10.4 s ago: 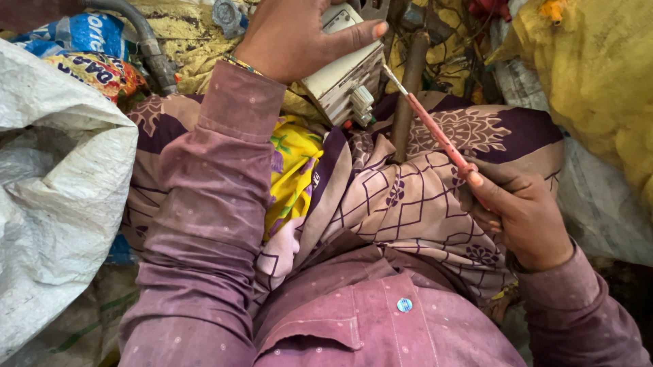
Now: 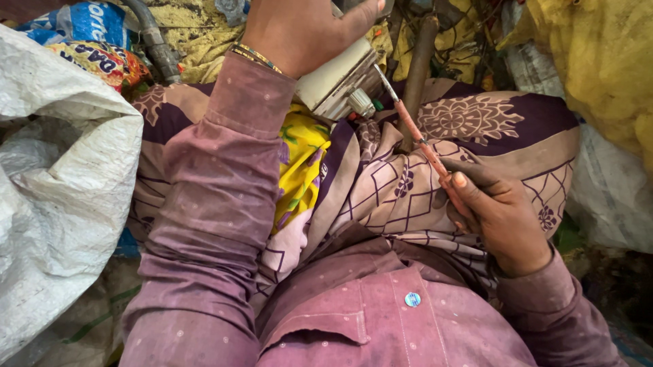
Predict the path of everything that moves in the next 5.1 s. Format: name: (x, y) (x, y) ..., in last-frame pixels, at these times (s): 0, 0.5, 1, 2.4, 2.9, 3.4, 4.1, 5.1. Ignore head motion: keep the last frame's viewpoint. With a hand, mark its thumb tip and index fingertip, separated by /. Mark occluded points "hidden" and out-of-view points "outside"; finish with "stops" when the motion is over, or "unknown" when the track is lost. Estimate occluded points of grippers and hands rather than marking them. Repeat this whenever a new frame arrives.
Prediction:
red-handled screwdriver: (428, 151) (442, 148) (445, 141) (448, 151) (457, 148) (470, 143) (450, 146) (453, 146)
right hand: (459, 179)/(440, 169) (456, 186)/(459, 179) (450, 172)/(465, 150) (505, 167)/(453, 173) (544, 171)/(495, 160) (516, 178)/(525, 169) (491, 180)/(488, 179) (480, 175)/(483, 170)

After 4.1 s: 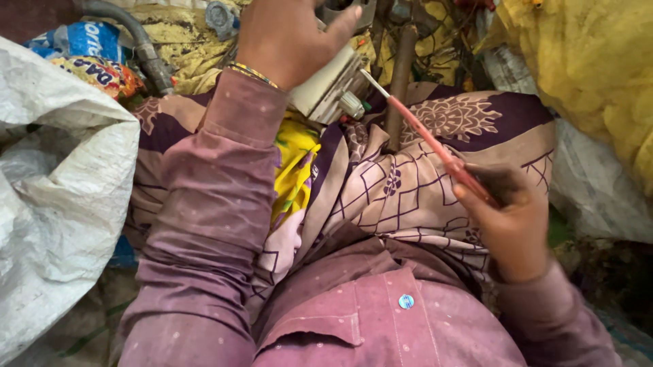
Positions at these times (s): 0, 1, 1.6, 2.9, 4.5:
white electronic box with knobs: (328, 82) (326, 83) (323, 83) (323, 85) (291, 52)
red-handled screwdriver: (434, 144) (437, 144) (432, 144) hidden (408, 180)
left hand: (353, 17)/(325, 6) (352, 20)/(328, 3) (350, 19)/(324, 4) (354, 17)/(314, 17) outside
right hand: (472, 173)/(471, 173) (462, 170)/(466, 165) (455, 180)/(476, 168) (367, 85)/(371, 81) (367, 102)/(384, 70)

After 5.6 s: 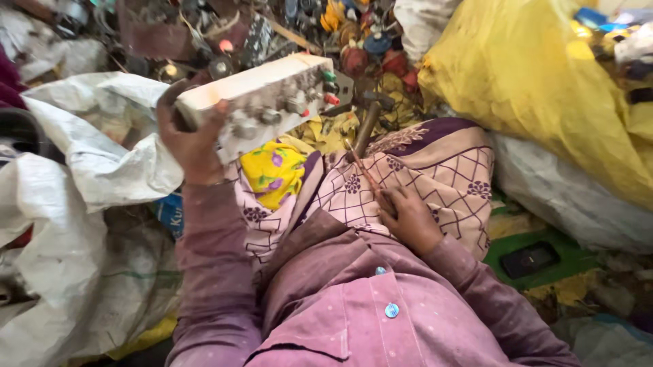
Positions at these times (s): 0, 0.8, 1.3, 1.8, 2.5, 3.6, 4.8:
white electronic box with knobs: (260, 102) (219, 133) (233, 85) (272, 61) (302, 89) stops
red-handled screwdriver: (371, 183) (357, 182) (363, 159) (369, 124) (353, 120) (364, 121) (343, 115)
left hand: (223, 104)/(185, 83) (130, 160)/(111, 134) (171, 107)/(146, 91) (235, 62)/(218, 58) (266, 90)/(257, 85) (265, 92)/(267, 94) (273, 93)/(270, 94)
right hand: (379, 212)/(382, 192) (364, 210)/(363, 190) (381, 187)/(374, 159) (404, 130)/(389, 125) (357, 139)/(354, 130) (357, 151)/(359, 143) (303, 105)/(311, 92)

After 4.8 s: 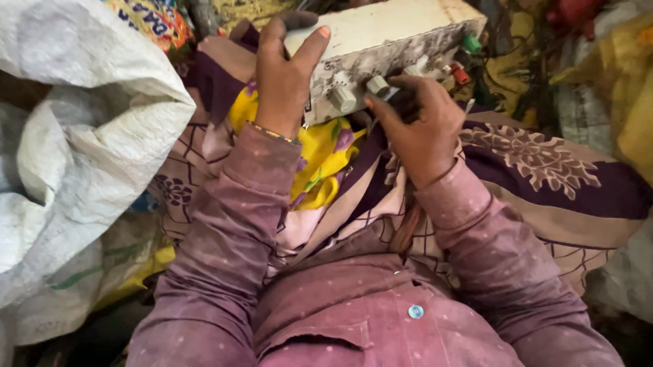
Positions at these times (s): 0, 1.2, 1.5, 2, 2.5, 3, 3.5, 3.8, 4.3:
white electronic box with knobs: (380, 56) (381, 61) (381, 59) (386, 60) (384, 59) (382, 61) (384, 63) (395, 63) (379, 70)
red-handled screwdriver: (418, 204) (418, 204) (418, 204) (418, 204) (418, 204) (418, 204) (418, 204) (418, 204) (450, 194)
left hand: (322, 33)/(313, 23) (321, 39)/(313, 26) (321, 39)/(314, 26) (324, 38)/(318, 25) (322, 41)/(317, 27) (321, 41)/(316, 28) (324, 43)/(319, 30) (354, 56)/(340, 37) (430, 100)/(414, 25)
right hand: (368, 99)/(393, 83) (404, 87)/(419, 68) (409, 93)/(425, 75) (441, 71)/(453, 72) (442, 73)/(451, 69) (445, 77)/(456, 75) (467, 65)/(475, 70) (473, 179)/(469, 183) (427, 212)/(456, 171)

